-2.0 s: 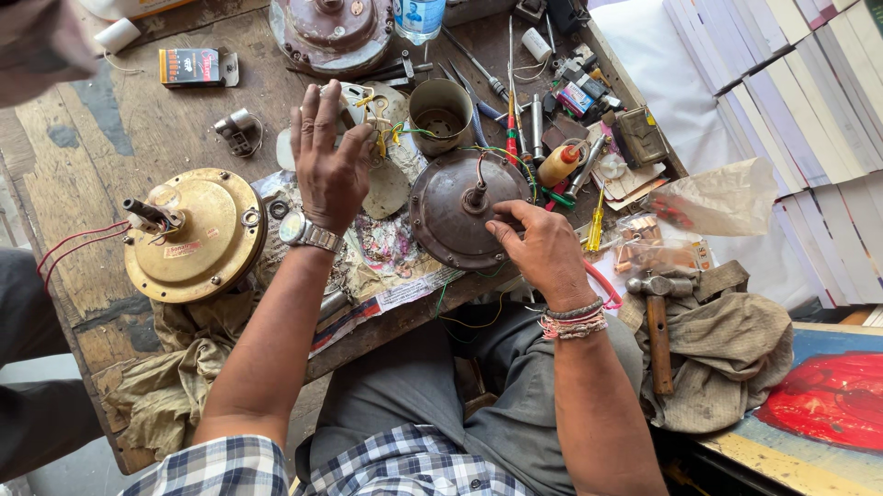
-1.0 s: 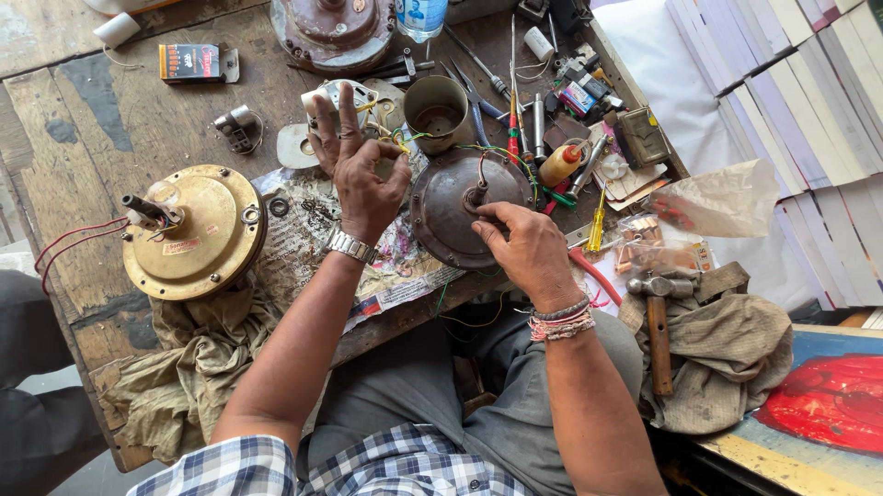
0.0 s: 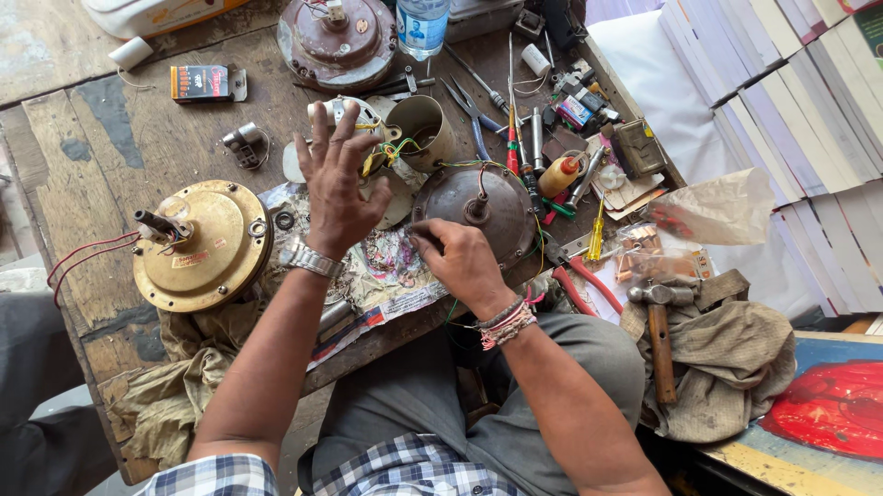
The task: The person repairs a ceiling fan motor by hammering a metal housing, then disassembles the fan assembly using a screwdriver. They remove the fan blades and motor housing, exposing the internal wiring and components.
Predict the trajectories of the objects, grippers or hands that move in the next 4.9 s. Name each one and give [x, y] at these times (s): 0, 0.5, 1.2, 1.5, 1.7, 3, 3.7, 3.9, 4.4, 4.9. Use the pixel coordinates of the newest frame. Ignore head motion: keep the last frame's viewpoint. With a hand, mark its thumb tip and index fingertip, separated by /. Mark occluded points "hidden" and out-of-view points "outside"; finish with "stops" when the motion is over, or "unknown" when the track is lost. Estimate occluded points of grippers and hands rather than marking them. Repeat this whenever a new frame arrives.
small yellow wire sleeve: hidden hidden [390, 169] [402, 191] [403, 196] [280, 213] hidden hidden hidden hidden
small yellow wire sleeve: hidden hidden hidden hidden hidden [357, 168] [363, 168] [368, 179] [367, 183] [364, 176]
left hand: [381, 181]/[378, 143] [374, 168]/[382, 150] [373, 161]/[382, 141] [371, 160]/[384, 139] [375, 159]/[383, 142] [273, 216]/[269, 215] [361, 180]/[353, 185] [358, 186]/[366, 196] [360, 193]/[369, 200] [353, 183]/[359, 188]
right hand: [415, 242]/[415, 229] [380, 175]/[387, 176] [396, 171]/[396, 181] [405, 200]/[408, 212] [414, 220]/[420, 229] [429, 295]/[431, 271] [426, 294]/[429, 281] stops

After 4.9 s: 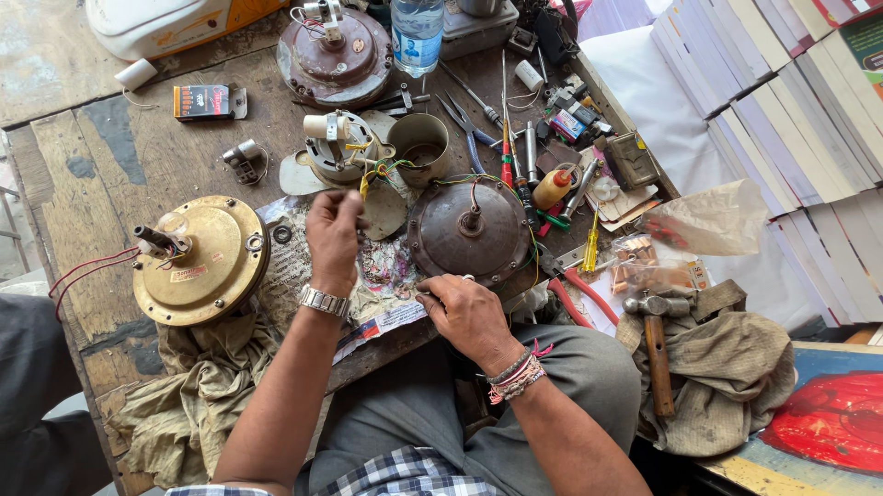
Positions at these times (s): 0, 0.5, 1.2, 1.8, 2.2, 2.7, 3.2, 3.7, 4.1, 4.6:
small yellow wire sleeve: [364, 186] [372, 181] [383, 174] [382, 173] [382, 190] [405, 241] hidden hidden hidden hidden
left hand: [353, 193]/[359, 198] [367, 158]/[371, 173] [371, 163]/[383, 164] [370, 163]/[382, 170] [373, 169]/[375, 178] [355, 184]/[377, 191] [411, 266]/[417, 268] [435, 252]/[431, 245] [468, 199]/[466, 191] [475, 202]/[470, 196]
right hand: [420, 299]/[422, 288] [398, 205]/[391, 204] [387, 185]/[391, 179] [382, 179]/[390, 189] [378, 202]/[389, 213] [423, 266]/[419, 256] [522, 146]/[534, 157] [530, 211]/[536, 205] [505, 209]/[506, 200] [497, 200]/[498, 189]

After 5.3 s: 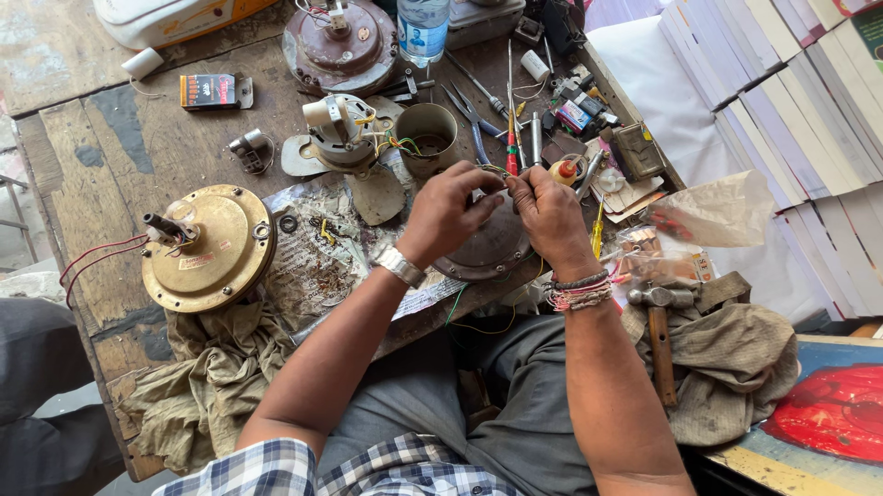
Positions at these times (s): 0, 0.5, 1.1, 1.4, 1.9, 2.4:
dark brown ceiling fan motor: [477, 230] [477, 230] [477, 230] [477, 230] [478, 225] [457, 250]
left hand: [496, 199]/[494, 184] [495, 184]/[493, 176] [448, 161]/[449, 166] [455, 164]/[447, 161] [504, 183]/[500, 193] [481, 199]/[484, 214]
right hand: [508, 179]/[518, 190] [502, 182]/[513, 181] [498, 197]/[497, 185] [503, 197]/[508, 184] [535, 185]/[539, 182] [517, 205]/[513, 223]

